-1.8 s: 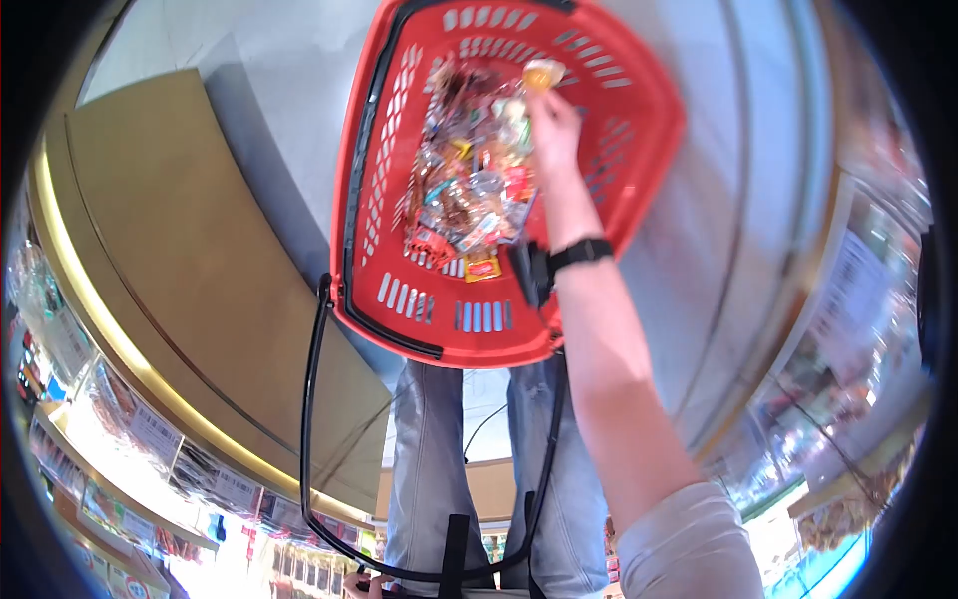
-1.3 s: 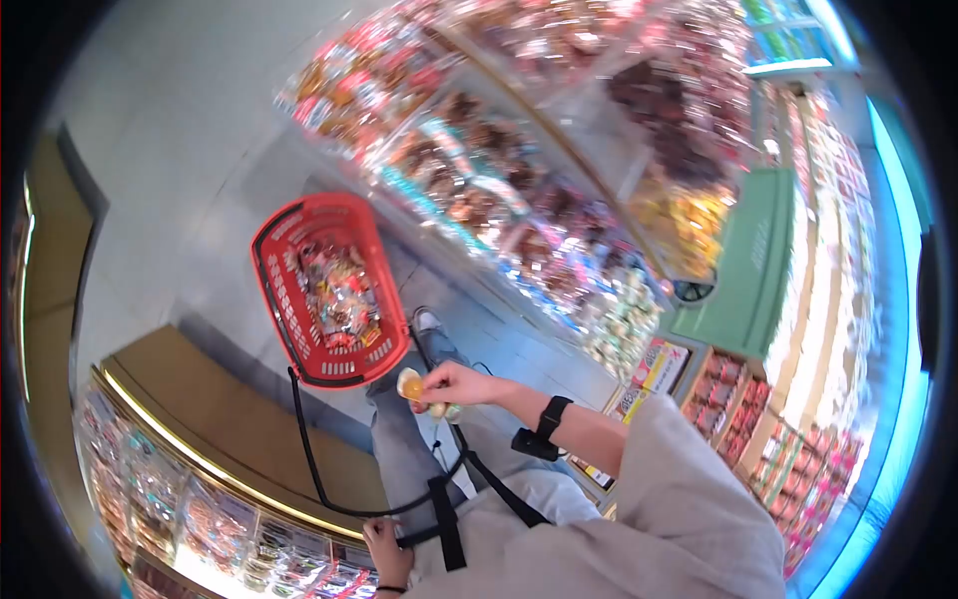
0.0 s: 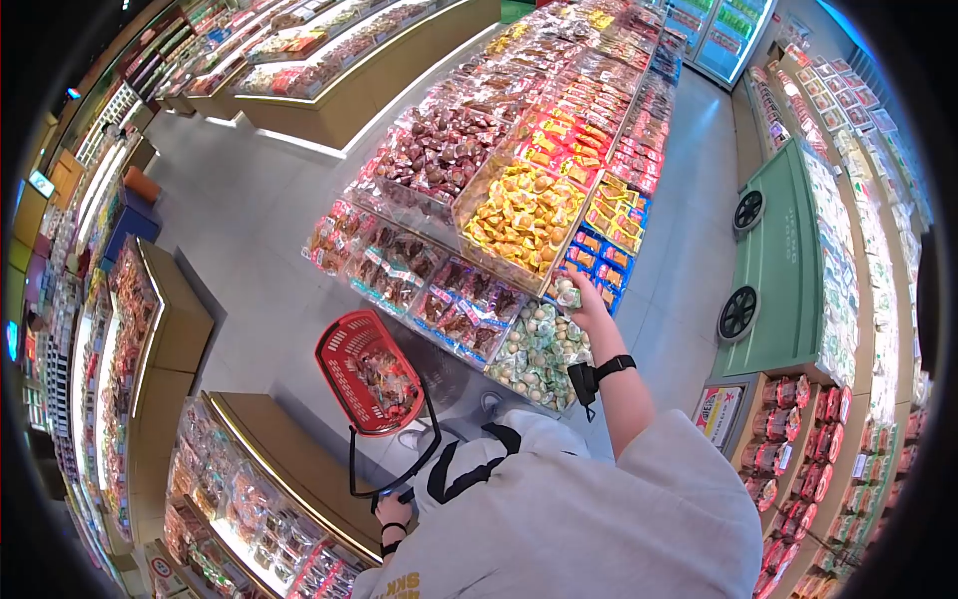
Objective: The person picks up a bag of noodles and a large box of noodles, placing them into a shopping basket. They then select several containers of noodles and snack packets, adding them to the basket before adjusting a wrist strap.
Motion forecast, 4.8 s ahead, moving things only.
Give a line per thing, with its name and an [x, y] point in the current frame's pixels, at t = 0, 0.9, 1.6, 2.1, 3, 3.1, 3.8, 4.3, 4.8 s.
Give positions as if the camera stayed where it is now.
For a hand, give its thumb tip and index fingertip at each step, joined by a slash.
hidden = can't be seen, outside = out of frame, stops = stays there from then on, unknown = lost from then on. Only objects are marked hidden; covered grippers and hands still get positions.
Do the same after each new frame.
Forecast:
red shopping basket with black handle: [370, 371] [361, 372] [359, 371] [369, 367] [368, 367] [366, 368] [341, 384] [296, 394] [270, 379]
small green-white wrapped snack: [567, 294] [481, 159] [511, 204] [572, 317] hidden hidden hidden hidden hidden
small dark brown wrapped snack: hidden hidden [502, 188] [525, 236] [558, 310] [553, 292] hidden hidden hidden
left hand: [407, 503]/[400, 496] [413, 506]/[406, 501] [407, 508]/[400, 501] [410, 505]/[402, 500] [422, 492]/[414, 487] [421, 493]/[414, 489] [414, 513]/[408, 508] [338, 516]/[322, 508] [269, 452]/[276, 460]
right hand: [569, 269]/[559, 272] [480, 137]/[474, 134] [515, 182]/[493, 167] [582, 297]/[572, 293] [568, 290]/[549, 291] [559, 278]/[547, 271] [442, 166]/[453, 158] [387, 382]/[387, 380] [365, 371]/[366, 369]

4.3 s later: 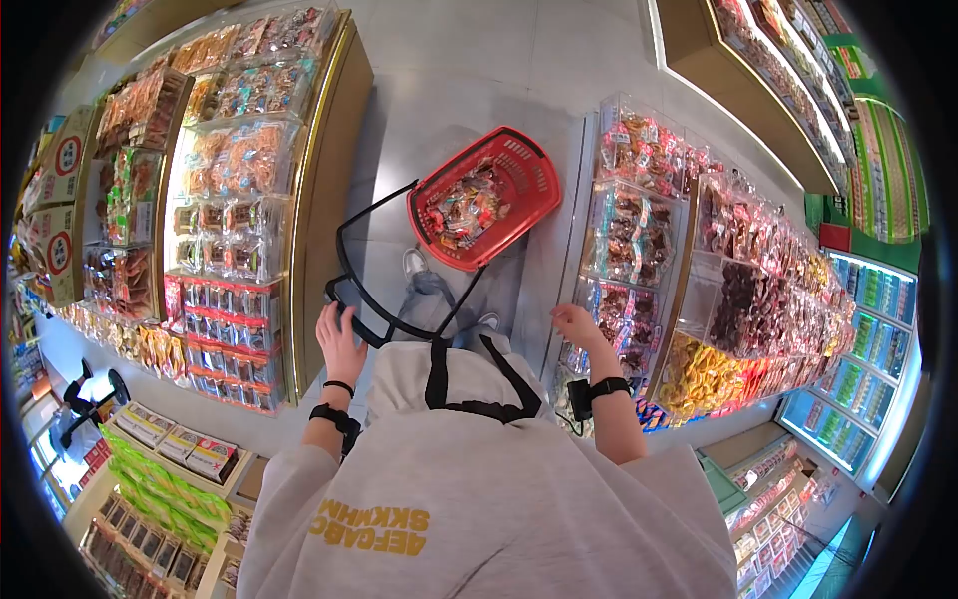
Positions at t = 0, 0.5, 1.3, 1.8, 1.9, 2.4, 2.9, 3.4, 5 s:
red shopping basket with black handle: [484, 199] [490, 155] [557, 82] [547, 3] outside [628, 15] [665, 33] [727, 75] [807, 185]
left hand: [359, 338]/[356, 317] [378, 201]/[374, 217] [430, 31]/[431, 44] outside outside outside outside [667, 15]/[664, 13] [794, 137]/[784, 129]
right hand: [557, 320]/[554, 312] [560, 290]/[557, 283] [627, 167]/[623, 167] [608, 94]/[605, 97] [608, 70]/[603, 73] [642, 75]/[638, 79] [666, 73]/[662, 76] [703, 87]/[698, 91] [809, 193]/[806, 193]

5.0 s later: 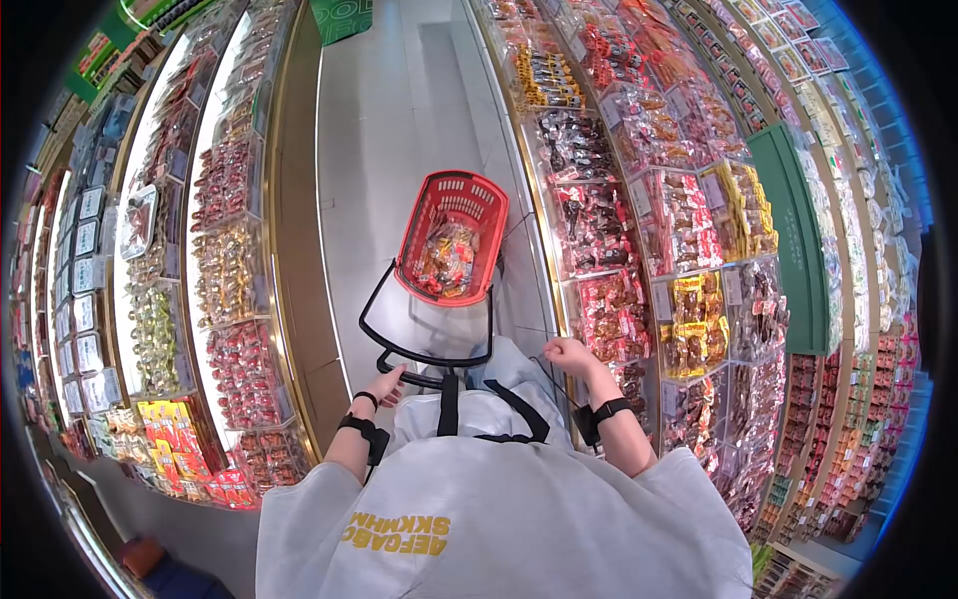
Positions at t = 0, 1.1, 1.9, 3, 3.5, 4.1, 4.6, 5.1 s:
red shopping basket with black handle: [452, 240] [417, 211] [425, 206] [441, 183] [415, 146] [426, 90] [449, 43] [448, 37]
long red-orange snack packet: hidden [422, 264] [425, 265] [595, 74] [650, 59] [662, 61] [623, 3] outside
long red-orange snack packet: hidden hidden hidden [590, 84] [647, 65] [653, 64] [608, 0] outside
left hand: [403, 367]/[401, 388] [394, 343]/[392, 329] [415, 319]/[423, 316] [357, 242]/[353, 244] [335, 194]/[337, 199] [359, 87]/[363, 92] [427, 34]/[406, 39] outside
right hand: [550, 353]/[547, 350] [431, 264]/[412, 251] [434, 265]/[416, 258] [606, 65]/[612, 61] [661, 60]/[669, 63] [679, 66]/[683, 72] [641, 7]/[646, 14] outside

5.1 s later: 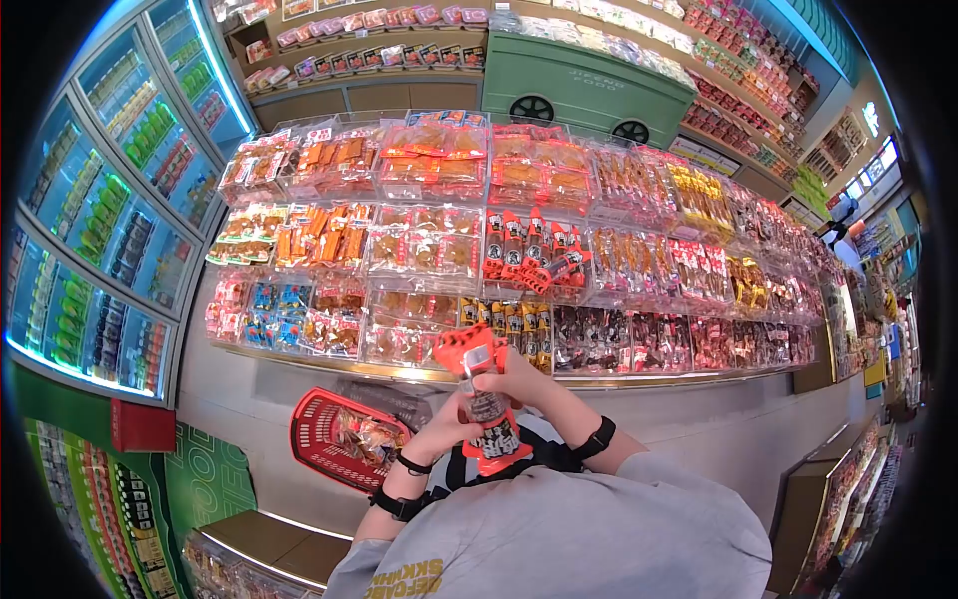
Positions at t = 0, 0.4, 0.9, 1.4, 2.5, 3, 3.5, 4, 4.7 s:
long red-orange snack packet: [486, 404] [459, 372] [387, 388] [387, 394] [460, 344] [543, 311] [540, 308] [585, 282] [572, 249]
long red-orange snack packet: [479, 404] [451, 383] [378, 398] [379, 406] [441, 354] [445, 354] [427, 371] [418, 378] [436, 372]
long red-orange snack packet: [557, 271] [557, 271] [557, 266] [562, 240] [581, 247] [581, 247] [581, 247] [581, 247] hidden
left hand: [481, 431]/[496, 392] [469, 392]/[456, 362] [395, 400]/[372, 383] [398, 408]/[372, 395] [454, 356]/[441, 339] [445, 353]/[447, 345] [429, 372]/[430, 361] [424, 380]/[418, 369] [431, 376]/[419, 363]
right hand: [472, 384]/[459, 337] [468, 355]/[466, 306] [559, 263]/[587, 248] [557, 248]/[569, 223] [486, 372]/[474, 333] [551, 296]/[527, 296] [540, 317]/[526, 292] [592, 301]/[594, 271] [574, 248]/[579, 229]

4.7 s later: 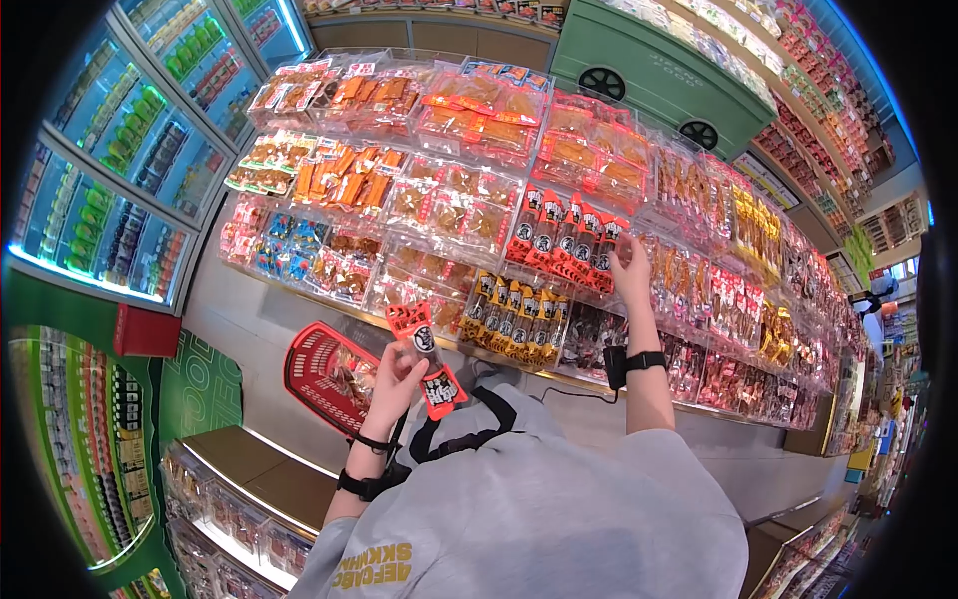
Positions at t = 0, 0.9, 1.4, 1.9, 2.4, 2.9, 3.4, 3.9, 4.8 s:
long red-orange snack packet: [427, 356] [524, 315] [631, 267] [622, 255] [620, 246] [618, 250] [614, 253] [605, 255] hidden
left hand: [421, 361]/[411, 343] [473, 332]/[483, 328] [459, 364]/[461, 354] [412, 393]/[414, 387] [398, 405]/[397, 398] [395, 413]/[393, 406] [385, 445]/[376, 438] [381, 433]/[377, 428] [304, 331]/[308, 334]
right hand: [611, 253]/[622, 234] [553, 307]/[563, 276] [617, 272]/[649, 262] [615, 256]/[637, 248] [615, 260]/[633, 242] [618, 254]/[636, 237] [589, 255]/[605, 234] [594, 258]/[610, 243] [336, 458]/[305, 455]

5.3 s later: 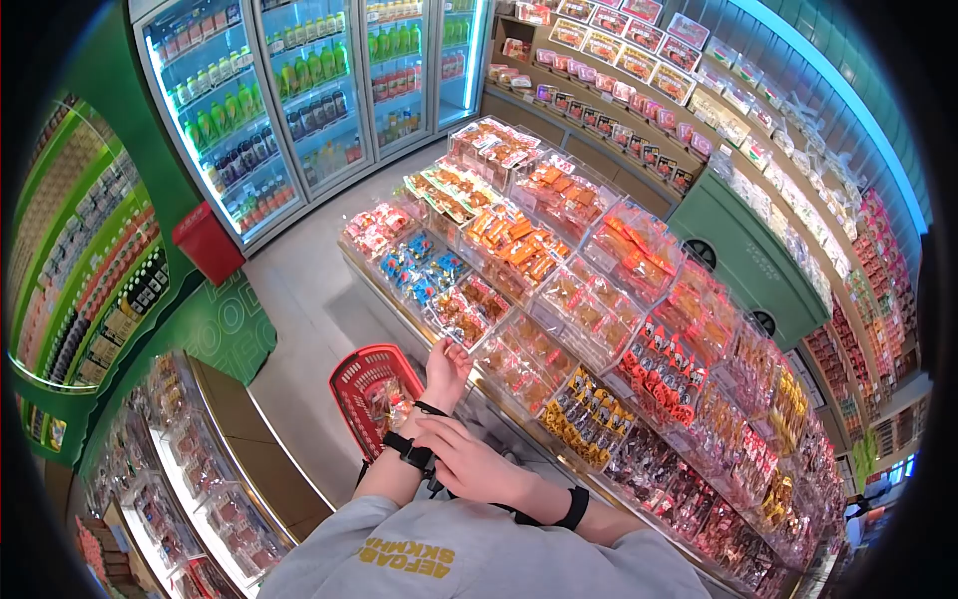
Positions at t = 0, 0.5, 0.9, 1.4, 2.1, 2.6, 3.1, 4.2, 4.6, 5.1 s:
left hand: [445, 338]/[450, 341] [424, 327]/[428, 329] [426, 331]/[430, 333] [437, 334]/[442, 336] [455, 339]/[462, 344] [503, 394]/[501, 382] [508, 412]/[507, 401] [493, 365]/[496, 371] [490, 368]/[492, 380] [472, 371]/[477, 375]
right hand: [442, 462]/[422, 442] [442, 462]/[421, 444] [446, 466]/[430, 456] [462, 468]/[455, 465] [481, 445]/[478, 436] [478, 437]/[476, 425] [478, 436]/[475, 425] [462, 452]/[465, 442] [457, 457]/[455, 448] [508, 427]/[504, 422]

